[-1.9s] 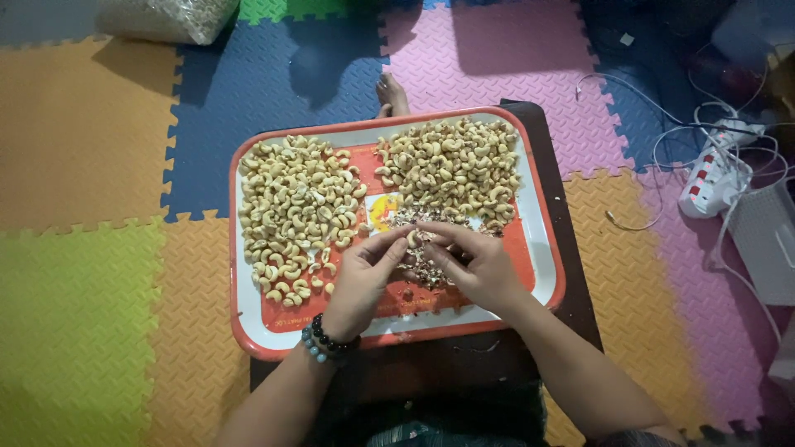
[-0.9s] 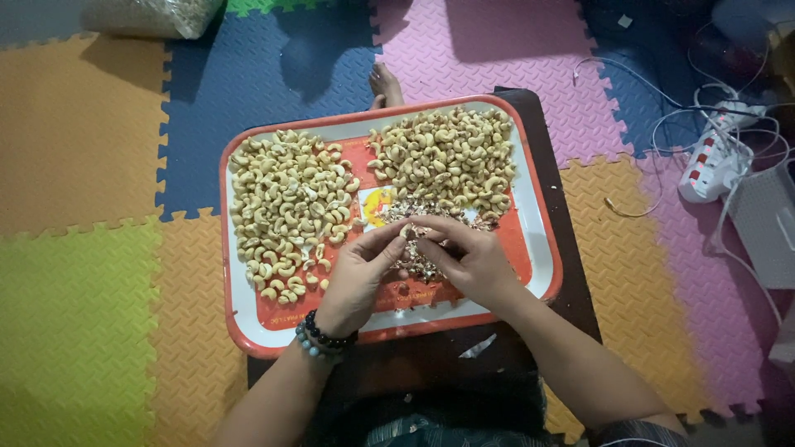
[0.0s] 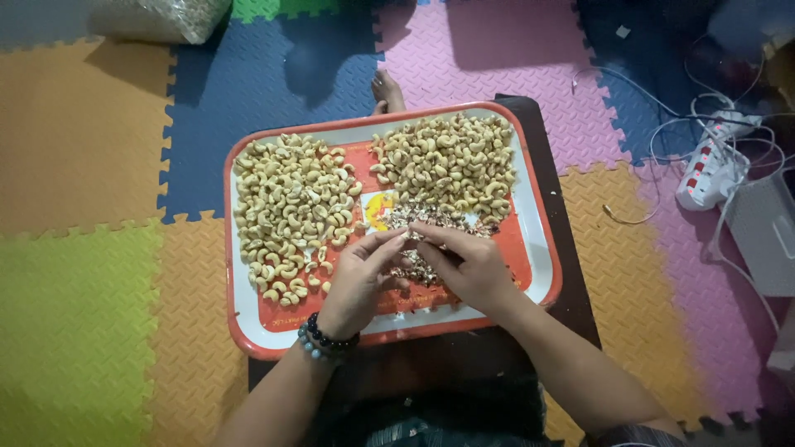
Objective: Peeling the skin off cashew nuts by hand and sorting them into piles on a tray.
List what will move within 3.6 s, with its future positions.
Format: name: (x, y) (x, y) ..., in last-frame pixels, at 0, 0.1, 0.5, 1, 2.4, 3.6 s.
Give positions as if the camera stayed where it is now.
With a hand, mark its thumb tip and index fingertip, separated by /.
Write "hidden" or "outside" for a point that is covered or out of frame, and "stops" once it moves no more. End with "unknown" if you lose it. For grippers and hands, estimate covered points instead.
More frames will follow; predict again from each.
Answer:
small dark peeling knife: (452, 255) (451, 254) (453, 259) (464, 254) (456, 257) (542, 245)
left hand: (401, 240)/(409, 232) (401, 240)/(409, 233) (404, 241)/(411, 236) (407, 244)/(412, 239) (403, 244)/(413, 233) (390, 244)/(393, 219)
right hand: (423, 249)/(414, 226) (422, 248)/(414, 226) (424, 243)/(411, 229) (425, 245)/(409, 235) (425, 246)/(413, 233) (487, 238)/(494, 225)

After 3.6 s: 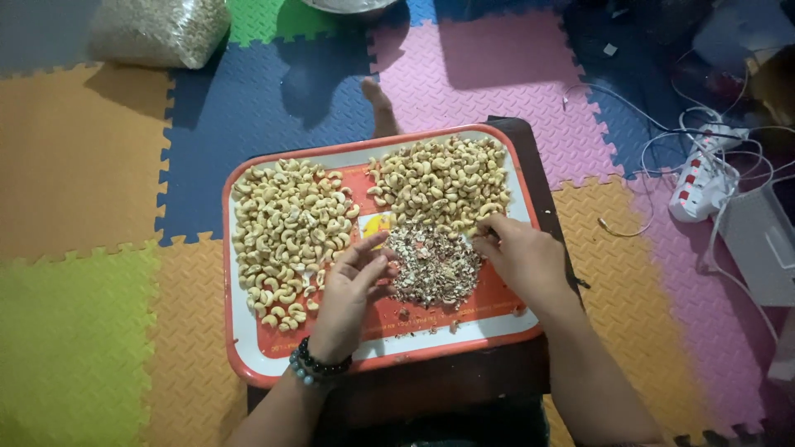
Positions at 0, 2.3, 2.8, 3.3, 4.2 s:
cashew nut with brown skin: (478, 232) (423, 251) (422, 250) (417, 247) (406, 242)
small dark peeling knife: (533, 257) (472, 262) (471, 261) (461, 255) (452, 263)
right hand: (479, 251)/(486, 238) (425, 259)/(422, 237) (423, 260)/(421, 236) (429, 256)/(427, 233) (428, 258)/(415, 231)

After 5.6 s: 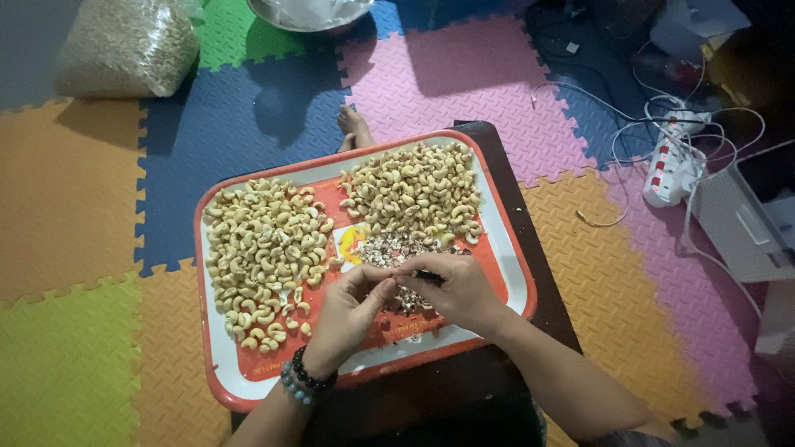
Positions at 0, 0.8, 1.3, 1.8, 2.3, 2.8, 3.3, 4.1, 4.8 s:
left hand: (393, 281)/(395, 273) (395, 292)/(399, 281) (388, 284)/(390, 270) (391, 286)/(392, 275) (390, 287)/(390, 271) (400, 298)/(393, 276) (386, 280)/(396, 272) stops

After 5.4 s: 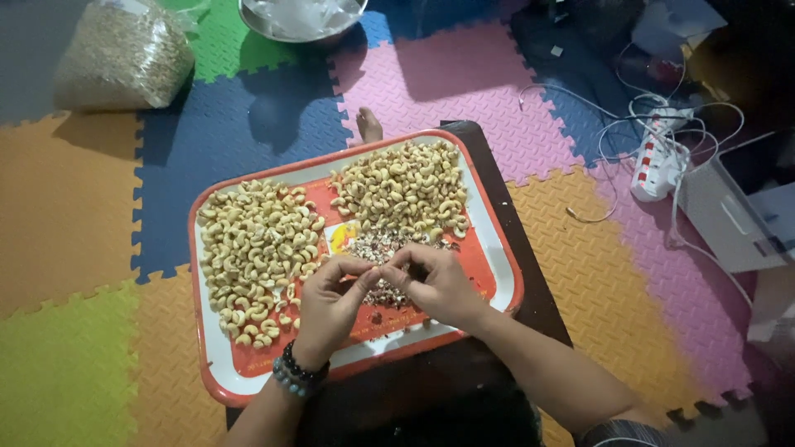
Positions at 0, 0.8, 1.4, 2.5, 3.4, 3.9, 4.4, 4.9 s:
cashew nut with brown skin: (379, 269) (381, 277) (381, 267) (382, 267) (386, 276) (385, 271) (374, 260) (364, 247)
left hand: (377, 274)/(372, 269) (380, 280)/(384, 270) (374, 275)/(375, 265) (377, 280)/(380, 268) (379, 288)/(380, 275) (384, 279)/(379, 266) (371, 272)/(369, 257) (361, 260)/(355, 245)
right hand: (385, 274)/(388, 280) (387, 284)/(392, 286) (390, 277)/(392, 277) (386, 282)/(385, 273) (392, 286)/(389, 278) (391, 274)/(390, 264) (399, 257)/(392, 236) (403, 252)/(384, 237)

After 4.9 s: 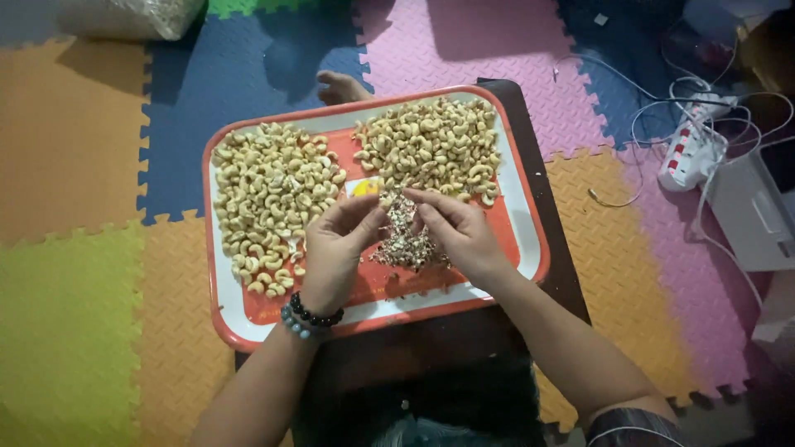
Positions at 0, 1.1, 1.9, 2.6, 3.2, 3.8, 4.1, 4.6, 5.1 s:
pale cashew nut: hidden (426, 191) (415, 197) (392, 205) (400, 213) stops
small dark peeling knife: (441, 216) (456, 208) (442, 214) (434, 226) (440, 231) stops
left hand: (381, 213)/(374, 198) (375, 212)/(372, 191) (388, 215)/(386, 206) (394, 219)/(387, 214) (396, 223)/(398, 220) (393, 224)/(396, 223) (394, 226)/(397, 225) (386, 221)/(399, 222) (390, 217)/(391, 207)
right hand: (426, 208)/(406, 191) (421, 207)/(419, 182) (419, 206)/(411, 181) (406, 222)/(396, 199) (410, 216)/(398, 204) (406, 225)/(395, 206) stops

